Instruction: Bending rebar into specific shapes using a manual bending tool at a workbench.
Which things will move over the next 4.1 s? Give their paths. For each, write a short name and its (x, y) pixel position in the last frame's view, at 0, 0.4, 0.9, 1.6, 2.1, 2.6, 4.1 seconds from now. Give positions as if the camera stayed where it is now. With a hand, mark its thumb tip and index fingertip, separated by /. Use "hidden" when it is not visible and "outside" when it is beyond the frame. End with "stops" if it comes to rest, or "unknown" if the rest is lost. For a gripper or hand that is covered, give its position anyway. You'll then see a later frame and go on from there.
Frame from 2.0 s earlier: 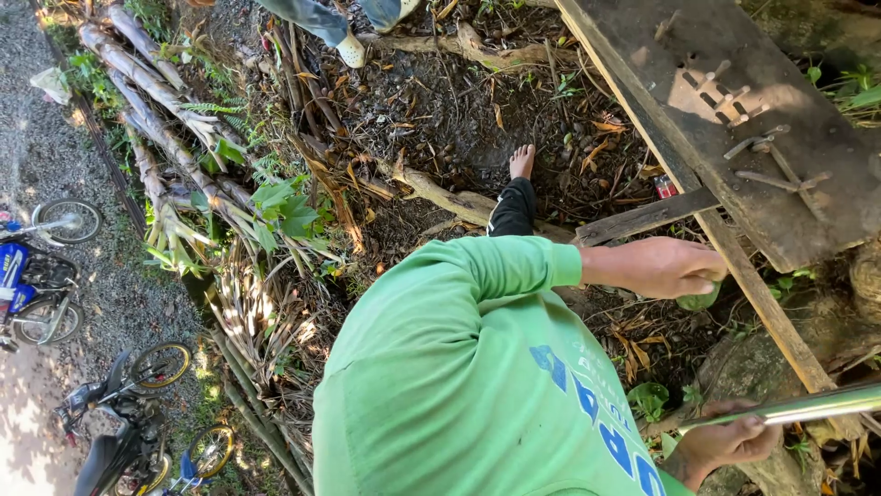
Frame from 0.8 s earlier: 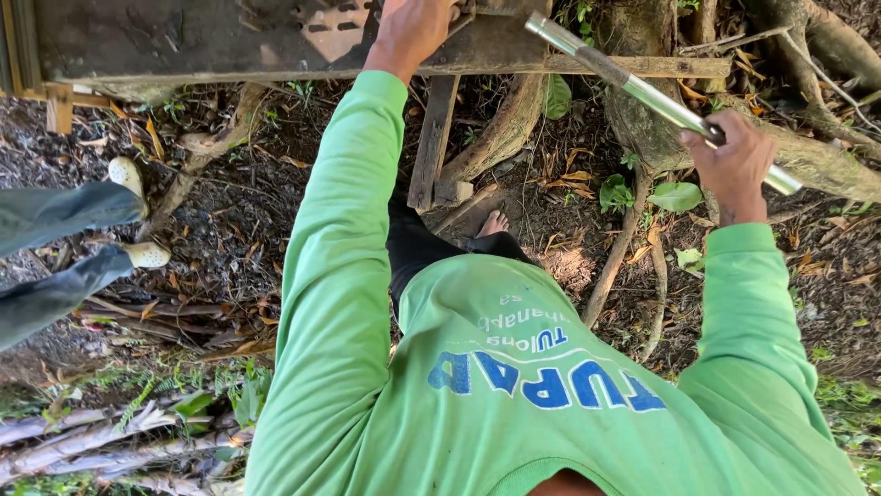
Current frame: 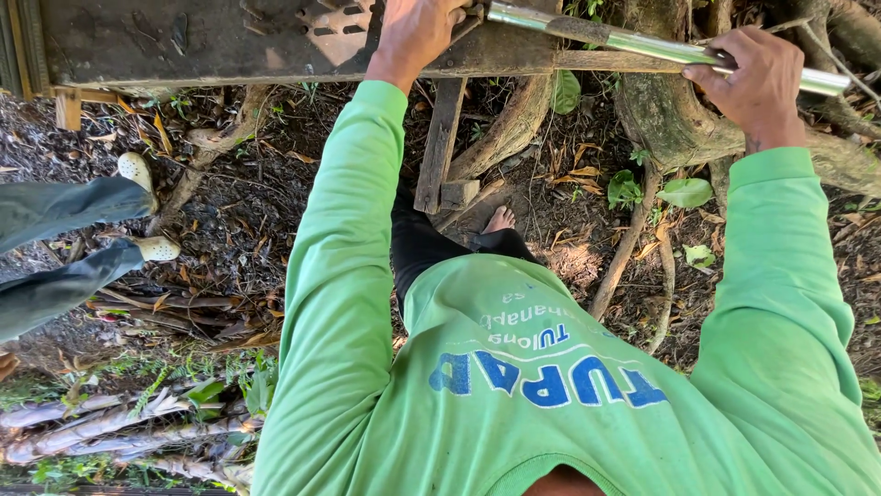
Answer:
shiny metal bending pipe: (668, 48) (667, 56) (629, 33) (630, 32) (662, 76) (698, 126) (643, 121)
left hand: (458, 11)/outside (400, 27)/(400, 24) (408, 15)/(397, 23) outside/(404, 11) outside outside outside
right hand: (698, 80)/(719, 69) (693, 87)/(710, 64) (722, 78)/(748, 77) (737, 83)/(754, 84) unknown

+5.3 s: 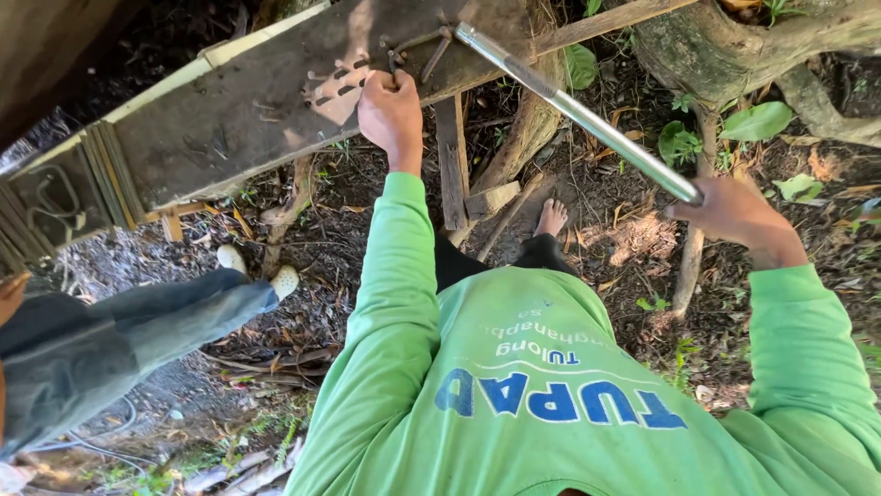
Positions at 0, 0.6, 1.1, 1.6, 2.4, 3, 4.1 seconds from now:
shiny metal bending pipe: (578, 114) (574, 127) (565, 128) (589, 127) (574, 145) (569, 129) (657, 120)
short bent rebar piece: (420, 40) outside stops
left hand: (397, 73)/(399, 89) (709, 224)/(692, 216) (647, 297)/(664, 274) (622, 313)/(609, 288) (656, 183)/(661, 163) (616, 212)/(602, 220) (702, 210)/(706, 206)
right hand: (673, 208)/(695, 207) (675, 220)/(669, 214) (665, 246)/(656, 258) (575, 314)/(585, 286) (591, 300)/(597, 304) (555, 329)/(562, 303) (673, 284)/(682, 289)

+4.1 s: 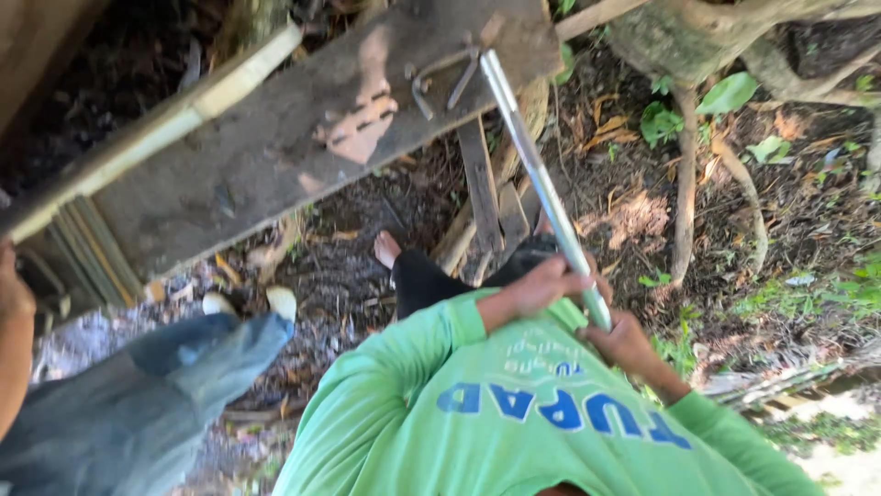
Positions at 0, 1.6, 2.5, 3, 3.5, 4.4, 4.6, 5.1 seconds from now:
shiny metal bending pipe: (546, 190) (470, 175) (408, 250) (436, 279) (470, 287) (438, 305) (437, 304) (437, 295)
short bent rebar piece: (440, 63) (440, 63) (402, 93) (386, 105) (394, 140) (142, 362) (161, 363) (151, 402)
left hand: (589, 276)/(592, 270) (499, 216)/(485, 187) (427, 290)/(415, 258) (457, 316)/(435, 288) (487, 321)/(469, 300) (474, 333)/(449, 324) (470, 327)/(447, 320) (463, 313)/(442, 304)
right hand: (582, 330)/(590, 333) (445, 83)/(451, 71) (428, 77)/(427, 73) (413, 25)/(416, 23) (384, 32)/(392, 26) (161, 257)/(173, 260) (177, 258)/(176, 247) (293, 200)/(274, 204)

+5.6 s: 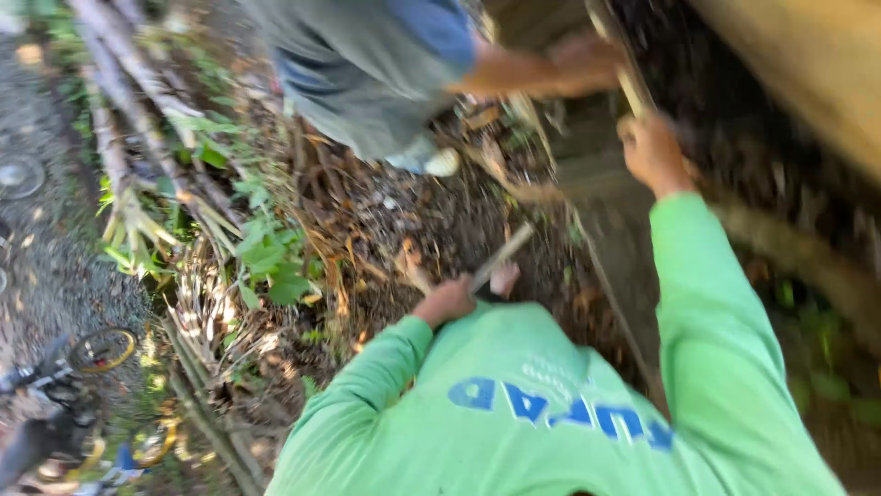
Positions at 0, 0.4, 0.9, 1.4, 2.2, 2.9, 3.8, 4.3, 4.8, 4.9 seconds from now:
shiny metal bending pipe: (485, 271) (460, 270) (460, 281) (468, 294) (481, 300) (469, 303) (474, 292) (469, 300) stops
short straight rebar piece: hidden (566, 109) (566, 87) (755, 308) (783, 387) (793, 413) (742, 411) (708, 334) (734, 319) (738, 329)
left hand: (472, 299)/(468, 278) (456, 299)/(447, 278) (455, 308)/(446, 293) (463, 309)/(452, 293) (472, 313)/(468, 298) (462, 314)/(456, 298) (477, 303)/(470, 280) (475, 312)/(466, 287) (474, 318)/(464, 303) (472, 318)/(463, 301)
right hand: (627, 135)/(621, 126) (602, 103)/(596, 92) (606, 92)/(604, 86) (773, 355)/(777, 339) (812, 442)/(807, 426) (799, 453)/(800, 438) (768, 445)/(767, 435) (733, 370)/(736, 368) (746, 353)/(754, 345) (744, 347)/(750, 344)

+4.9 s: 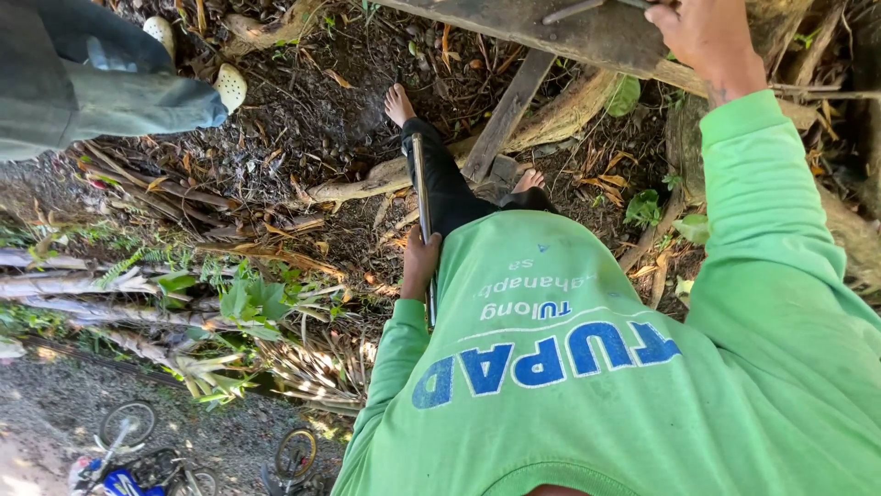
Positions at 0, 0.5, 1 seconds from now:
shiny metal bending pipe: (424, 227) (432, 226) (413, 211)

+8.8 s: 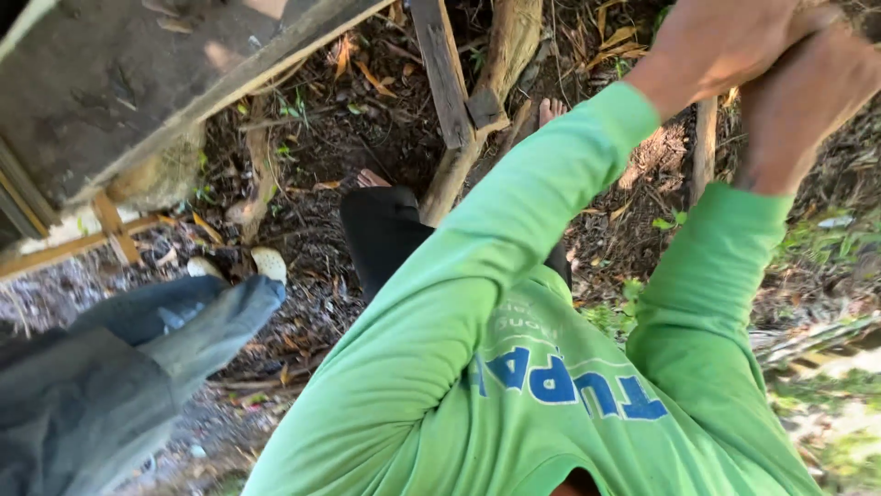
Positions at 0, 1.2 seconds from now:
right hand: (791, 25)/(797, 55) (607, 182)/(603, 159)

